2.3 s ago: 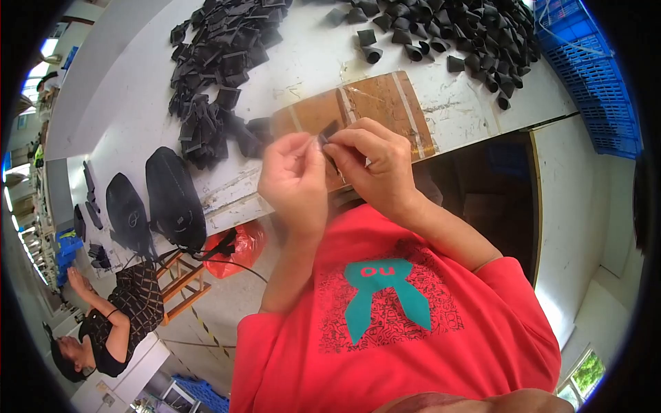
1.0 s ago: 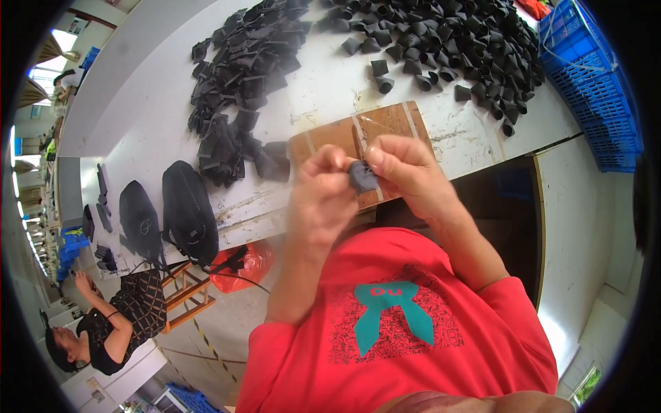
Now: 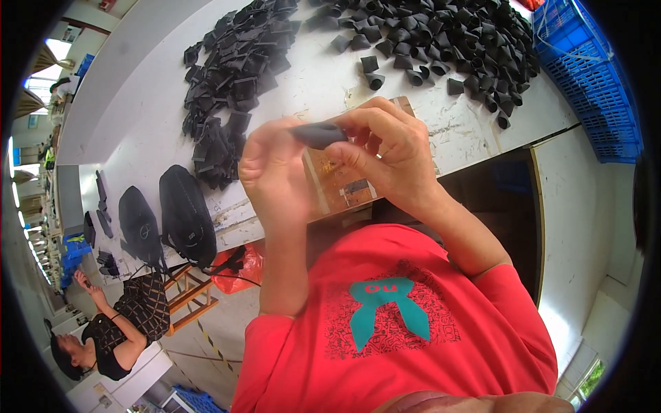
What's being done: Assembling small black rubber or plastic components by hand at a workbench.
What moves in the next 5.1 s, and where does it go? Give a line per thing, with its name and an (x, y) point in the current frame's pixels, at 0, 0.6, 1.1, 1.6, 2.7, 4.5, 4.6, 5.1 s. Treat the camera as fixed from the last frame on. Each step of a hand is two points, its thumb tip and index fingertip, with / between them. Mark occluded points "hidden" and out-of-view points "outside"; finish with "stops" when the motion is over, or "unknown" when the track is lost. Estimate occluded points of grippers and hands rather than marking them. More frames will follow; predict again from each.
small black fabric sleeve: (318, 134) (334, 133) (330, 130) (338, 128) hidden hidden hidden hidden
small black fabric sleeve: hidden hidden hidden hidden (303, 155) (335, 151) (334, 145) (354, 135)
left hand: (286, 137)/(290, 125) (334, 136)/(330, 122) (333, 122)/(334, 123) (324, 141)/(323, 140) (298, 159)/(291, 151) (309, 144)/(318, 131) (302, 140)/(316, 126) (333, 131)/(328, 111)
right hand: (333, 153)/(343, 130) (353, 140)/(356, 133) (354, 132)/(356, 130) (354, 131)/(357, 127) (371, 168)/(368, 182) (344, 116)/(354, 142) (341, 111)/(351, 135) (356, 117)/(362, 123)

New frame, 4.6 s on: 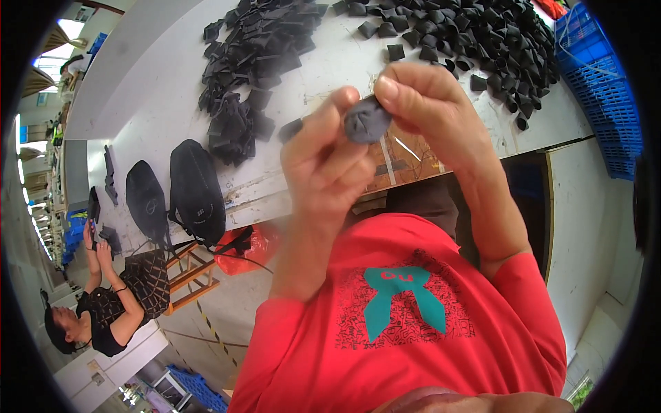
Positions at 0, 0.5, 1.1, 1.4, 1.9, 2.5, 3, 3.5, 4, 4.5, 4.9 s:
small black fabric sleeve: (366, 121) (383, 115) (371, 108) (348, 108) (360, 111) (369, 108) (367, 115) hidden hidden hidden hidden
small black fabric sleeve: hidden hidden hidden hidden hidden hidden hidden hidden (319, 153) (364, 165) (353, 158)
left hand: (335, 112)/(349, 100) (364, 109)/(360, 88) (366, 106)/(364, 99) (317, 107)/(323, 95) (355, 112)/(353, 100) (362, 108)/(363, 101) (371, 123)/(366, 116) (310, 150)/(302, 148) (311, 157)/(315, 150) (339, 160)/(344, 157) (349, 160)/(348, 162)
right hand: (374, 88)/(382, 114) (387, 97)/(391, 105) (371, 123)/(379, 114) (365, 125)/(375, 107) (375, 116)/(380, 109) (379, 116)/(386, 112) (385, 115)/(386, 108) (390, 143)/(384, 153) (350, 155)/(345, 175) (365, 149)/(367, 155) (367, 154)/(374, 146)

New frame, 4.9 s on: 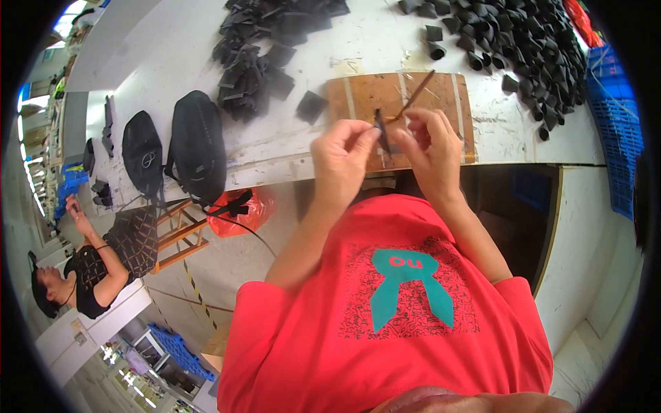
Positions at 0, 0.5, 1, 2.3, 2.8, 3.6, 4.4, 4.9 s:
small black fabric sleeve: (382, 131) (401, 127) (415, 118) (413, 91) (467, 62) hidden hidden hidden
small black fabric sleeve: (311, 106) (311, 106) (311, 106) hidden hidden (319, 107) (391, 110) (399, 134)
left hand: (379, 133)/(376, 135) (388, 126)/(380, 110) (397, 112)/(398, 94) (403, 84)/(407, 72) (338, 89)/(334, 81) (321, 109)/(321, 109) (389, 131)/(385, 124) (392, 132)/(391, 112)
right hand: (398, 130)/(407, 124) (413, 125)/(413, 124) (437, 100)/(432, 125) (421, 109)/(429, 89) (486, 66)/(470, 65) (387, 142)/(388, 149) (402, 141)/(406, 130) (420, 126)/(415, 126)

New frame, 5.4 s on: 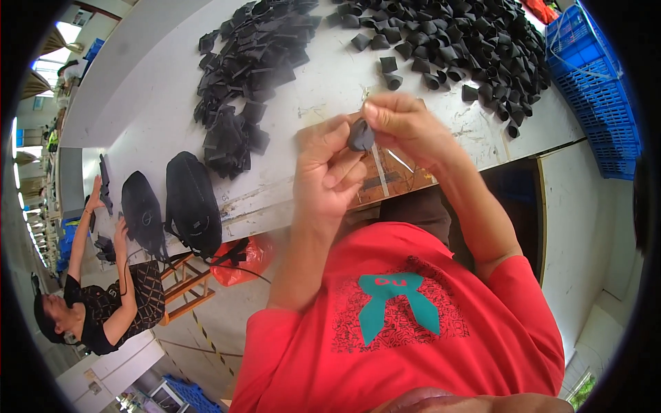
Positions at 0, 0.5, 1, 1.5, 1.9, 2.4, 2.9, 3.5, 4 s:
bunch of flat black fabric pieces: (229, 146) (229, 146) (229, 146) (229, 146) (229, 146) (228, 139) (240, 130) (293, 148) (290, 155)
left hand: (337, 130)/(346, 120) (359, 131)/(356, 117) (362, 128)/(360, 117) (316, 138)/(320, 125) (351, 138)/(354, 139) (256, 136)/(217, 122) (246, 142)/(244, 127) (279, 127)/(258, 122) (261, 122)/(255, 118)
right hand: (364, 110)/(369, 137) (371, 118)/(377, 113) (369, 137)/(370, 128) (369, 136)/(370, 127) (376, 128)/(378, 123) (397, 132)/(396, 128) (390, 143)/(393, 141) stops

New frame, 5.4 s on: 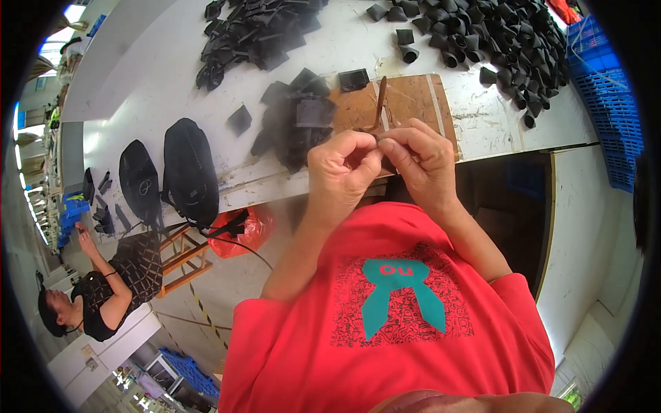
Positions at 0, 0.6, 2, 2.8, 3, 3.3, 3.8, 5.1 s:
small black fabric sleeve: (377, 145) (372, 132) (363, 91) hidden hidden hidden hidden hidden
small black fabric sleeve: hidden hidden hidden (375, 145) (390, 153) (372, 133) (375, 138) (361, 100)
left hand: (378, 151)/(376, 148) (367, 129)/(364, 118) (289, 97)/(288, 93) (359, 146)/(356, 125) (365, 141)/(369, 139) (369, 137)/(367, 137) (362, 135)/(360, 122) (327, 95)/(336, 90)
right hand: (382, 153)/(387, 136) (394, 122)/(389, 136) (404, 90)/(404, 82) (377, 122)/(368, 126) (389, 127)/(380, 132) (379, 148)/(387, 130) (395, 123)/(391, 137) (383, 104)/(389, 94)

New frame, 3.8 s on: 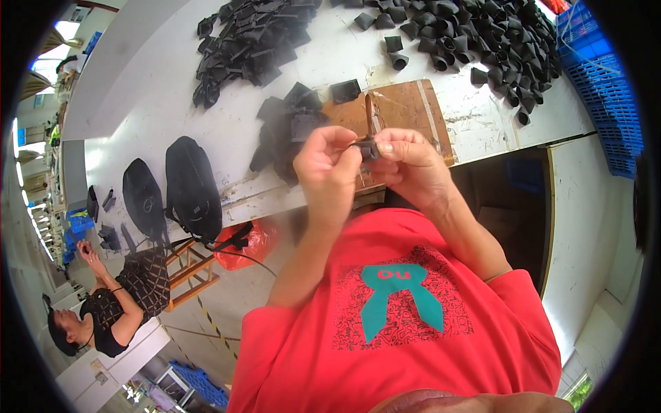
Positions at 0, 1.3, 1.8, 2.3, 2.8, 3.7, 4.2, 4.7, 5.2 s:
small black fabric sleeve: (367, 150) (350, 115) hidden hidden hidden hidden hidden hidden hidden
small black fabric sleeve: (345, 91) (345, 91) (350, 91) (352, 131) (368, 148) (371, 146) (363, 121) (360, 106) (360, 104)
left hand: (354, 148)/(351, 135) (316, 113)/(325, 107) (342, 88)/(336, 87) (338, 123)/(342, 118) (341, 143)/(348, 146) (362, 144)/(358, 130) (341, 108)/(349, 95) (341, 107)/(343, 96) (340, 107)/(340, 91)
right hand: (385, 134)/(382, 148) (371, 117)/(376, 107) (403, 120)/(394, 131) (373, 156)/(381, 139) (389, 153)/(385, 141) (389, 139)/(387, 147) (365, 89)/(367, 114) (363, 126)/(375, 97) (368, 119)/(378, 106)

